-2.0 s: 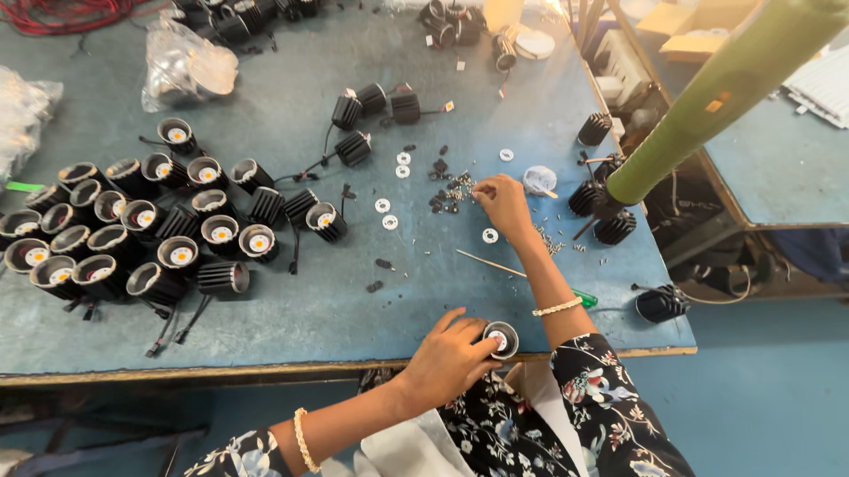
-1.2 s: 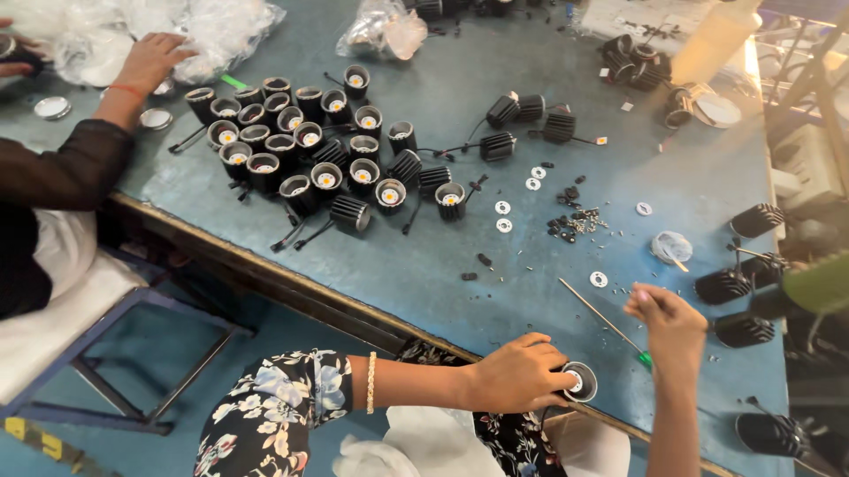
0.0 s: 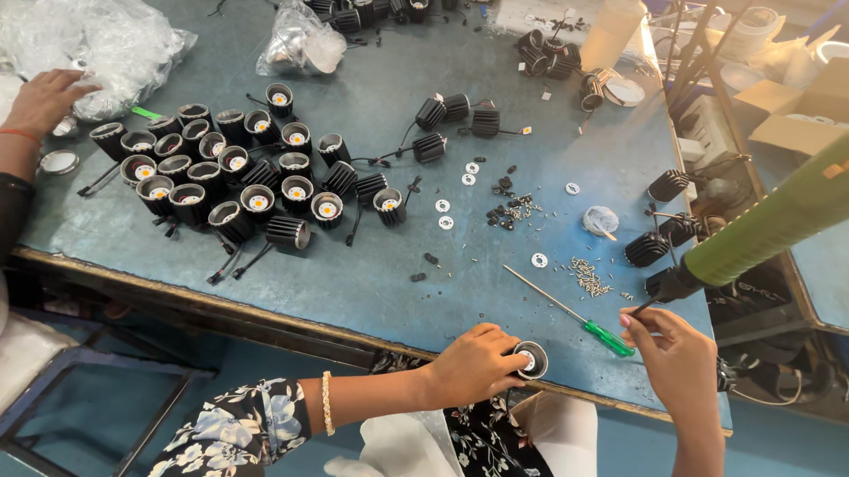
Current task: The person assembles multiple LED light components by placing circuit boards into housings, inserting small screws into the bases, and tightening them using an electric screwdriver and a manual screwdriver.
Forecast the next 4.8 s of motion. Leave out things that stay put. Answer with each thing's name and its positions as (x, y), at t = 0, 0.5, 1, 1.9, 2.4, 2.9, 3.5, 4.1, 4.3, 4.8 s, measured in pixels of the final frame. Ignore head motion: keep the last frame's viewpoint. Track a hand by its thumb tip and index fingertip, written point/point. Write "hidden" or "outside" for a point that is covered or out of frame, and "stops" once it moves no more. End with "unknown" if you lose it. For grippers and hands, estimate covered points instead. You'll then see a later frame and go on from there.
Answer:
black finned LED housing: (528, 360) (526, 358) (522, 356) (532, 360) (530, 359) (529, 358) (528, 355) (531, 352) (530, 352) (517, 314)
green electric screwdriver: (763, 228) (763, 228) (763, 228) (677, 290) (660, 287) (661, 283) (666, 281) (673, 277) (722, 288) (766, 352)
small metal screw: (627, 315) (627, 309) (623, 295) (537, 339) hidden hidden hidden hidden hidden hidden
left hand: (518, 388)/(522, 366) (517, 381)/(523, 360) (517, 374)/(524, 350) (516, 376)/(527, 350) (522, 377)/(522, 354) (522, 379)/(521, 357) (524, 378)/(522, 354) (520, 370)/(524, 351) (522, 373)/(528, 348) (517, 333)/(518, 297)
right hand: (626, 320)/(627, 313) (622, 316)/(626, 309) (722, 298)/(744, 226) (724, 356)/(653, 311) (686, 344)/(635, 301) (678, 331)/(628, 300) (675, 324)/(627, 298) (696, 324)/(639, 291) (839, 355)/(704, 300) outside/(739, 354)

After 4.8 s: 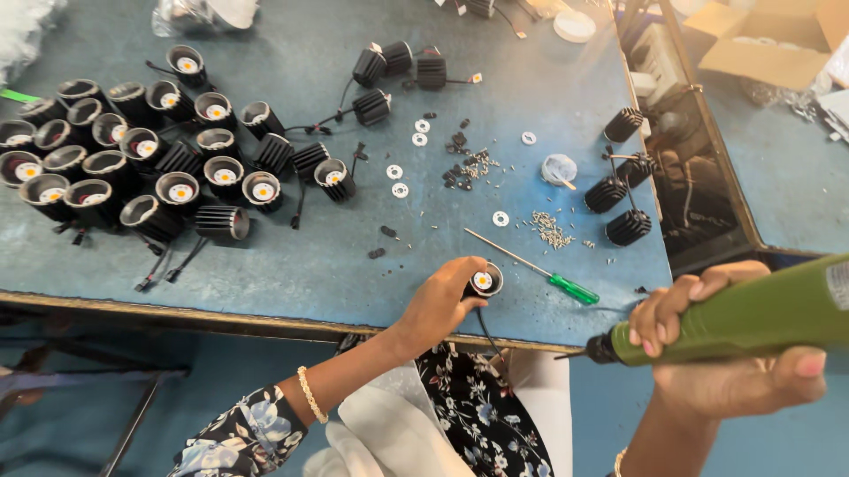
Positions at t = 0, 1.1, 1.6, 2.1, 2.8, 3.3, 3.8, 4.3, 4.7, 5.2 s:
green electric screwdriver: (736, 318) hidden hidden hidden (726, 329) (709, 331) (700, 326) (703, 316) (719, 300) (722, 300)
small metal screw: hidden hidden hidden hidden (508, 362) (512, 358) (513, 353) (514, 347) (523, 327) (525, 332)
left hand: (484, 303)/(482, 267) (478, 172)/(476, 167) (454, 167)/(458, 160) (459, 165)/(456, 154) (508, 362)/(494, 352) (514, 369)/(501, 355) (519, 368)/(500, 351) (521, 359)/(503, 345) (499, 305)/(464, 259) (489, 313)/(471, 253)
right hand: (833, 368)/(701, 305) (634, 299)/(557, 280) unknown

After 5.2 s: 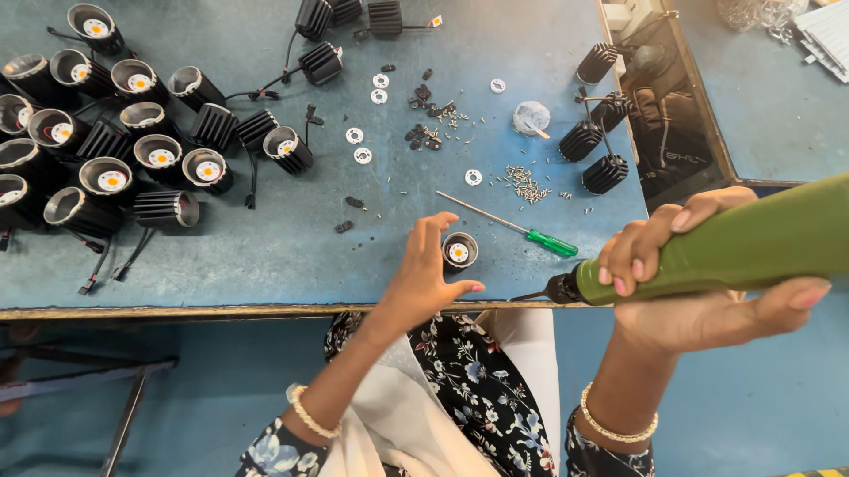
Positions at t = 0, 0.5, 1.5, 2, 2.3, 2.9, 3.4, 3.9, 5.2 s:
black finned LED housing: (458, 253) (460, 266) (465, 269) (466, 268) (465, 268) (464, 267) (464, 268) (462, 264) (457, 262)
green electric screwdriver: (716, 249) (702, 250) (660, 185) (641, 190) (628, 185) (563, 130) (608, 180) (623, 218) (597, 187)
small metal screw: (513, 299) (506, 290) (478, 262) hidden hidden hidden hidden hidden hidden
left hand: (473, 281)/(451, 220) (460, 293)/(454, 258) (467, 294)/(463, 270) (473, 292)/(462, 270) (472, 288)/(463, 269) stops
right hand: (834, 305)/(686, 249) (836, 312)/(680, 249) (690, 241)/(600, 189) (647, 243)/(576, 193) (624, 236)/(561, 192) (561, 169)/(514, 161) (603, 226)/(555, 176) (625, 268)/(568, 206) (602, 223)/(549, 181)

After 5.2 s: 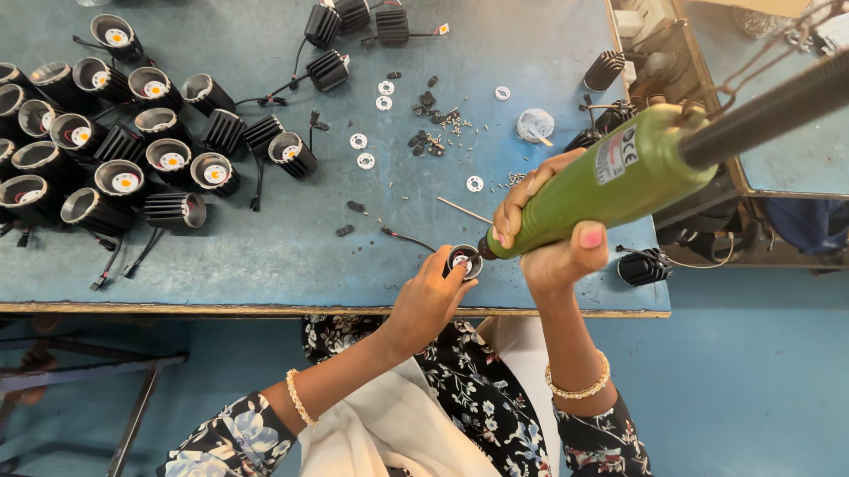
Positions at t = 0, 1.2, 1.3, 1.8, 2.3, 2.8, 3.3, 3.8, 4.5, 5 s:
green electric screwdriver: (590, 188) (583, 151) (581, 152) (587, 159) (668, 164) (624, 178) (598, 171) (574, 162) (574, 170) (690, 128)
left hand: (474, 285)/(461, 268) (474, 286)/(461, 270) (475, 286)/(461, 270) (474, 284)/(461, 268) (476, 284)/(467, 263) (477, 288)/(466, 238) (477, 288)/(470, 240) (480, 287)/(468, 244) (481, 284)/(465, 243) (474, 284)/(474, 250)
right hand: (592, 224)/(545, 183) (588, 186)/(534, 162) (585, 186)/(532, 162) (603, 192)/(537, 169) (693, 204)/(594, 175) (645, 221)/(562, 189) (617, 213)/(545, 185) (537, 202)/(520, 187) (558, 199)/(538, 174) (717, 219)/(739, 192)

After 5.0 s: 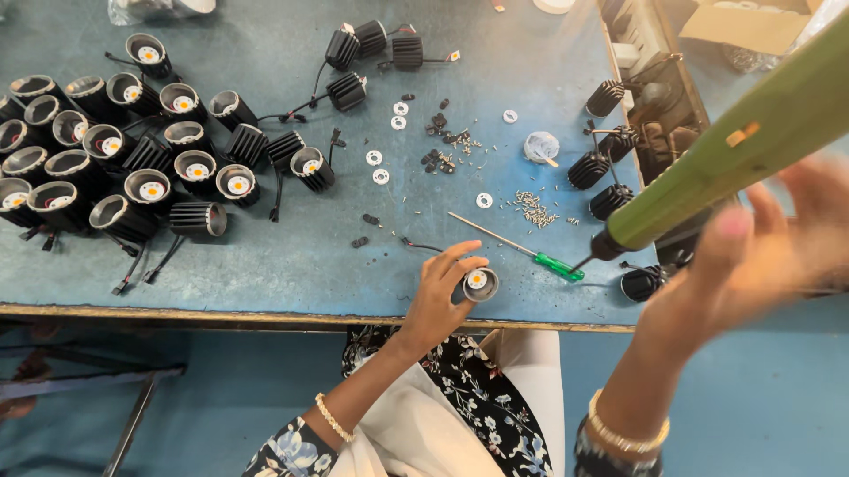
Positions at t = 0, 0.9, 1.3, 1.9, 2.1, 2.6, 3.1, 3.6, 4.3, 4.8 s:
black finned LED housing: (478, 285) (477, 290) (460, 296) (460, 291) (463, 289) (468, 286) (467, 295) (467, 290) stops
small black plastic clip: hidden hidden hidden hidden hidden hidden (429, 171) (419, 156) (512, 290) (483, 283)
left hand: (482, 294)/(482, 261) (474, 316)/(467, 249) (472, 319)/(461, 241) (471, 308)/(465, 271) (471, 309)/(470, 267) (465, 308)/(473, 286) (466, 314)/(473, 296) (465, 311)/(479, 298) stops
right hand: (719, 227)/(736, 205) (469, 315)/(483, 265) (462, 279)/(463, 267) (481, 304)/(479, 292) (476, 315)/(476, 304) (490, 325)/(476, 308) (439, 171)/(429, 161) (420, 164)/(424, 153) (520, 293)/(513, 281) (495, 293)/(492, 281)

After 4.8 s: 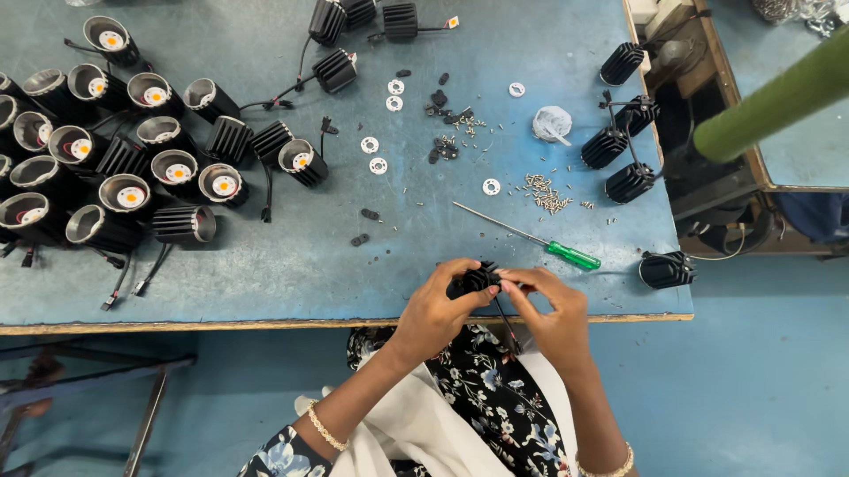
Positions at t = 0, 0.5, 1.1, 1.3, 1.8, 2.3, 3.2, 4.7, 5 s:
left hand: (477, 303)/(494, 291) (480, 302)/(486, 294) (483, 301)/(484, 279) (487, 288)/(484, 276) (488, 283)/(491, 269) (486, 281)/(489, 271) (484, 279)/(487, 268) (481, 289)/(488, 272) (484, 288)/(489, 272)
right hand: (507, 287)/(504, 274) (501, 293)/(497, 278) (502, 291)/(499, 278) (503, 290)/(500, 279) (504, 308)/(501, 287) (486, 315)/(486, 301) (480, 306)/(488, 297) (481, 133)/(480, 125) (472, 135)/(477, 134)

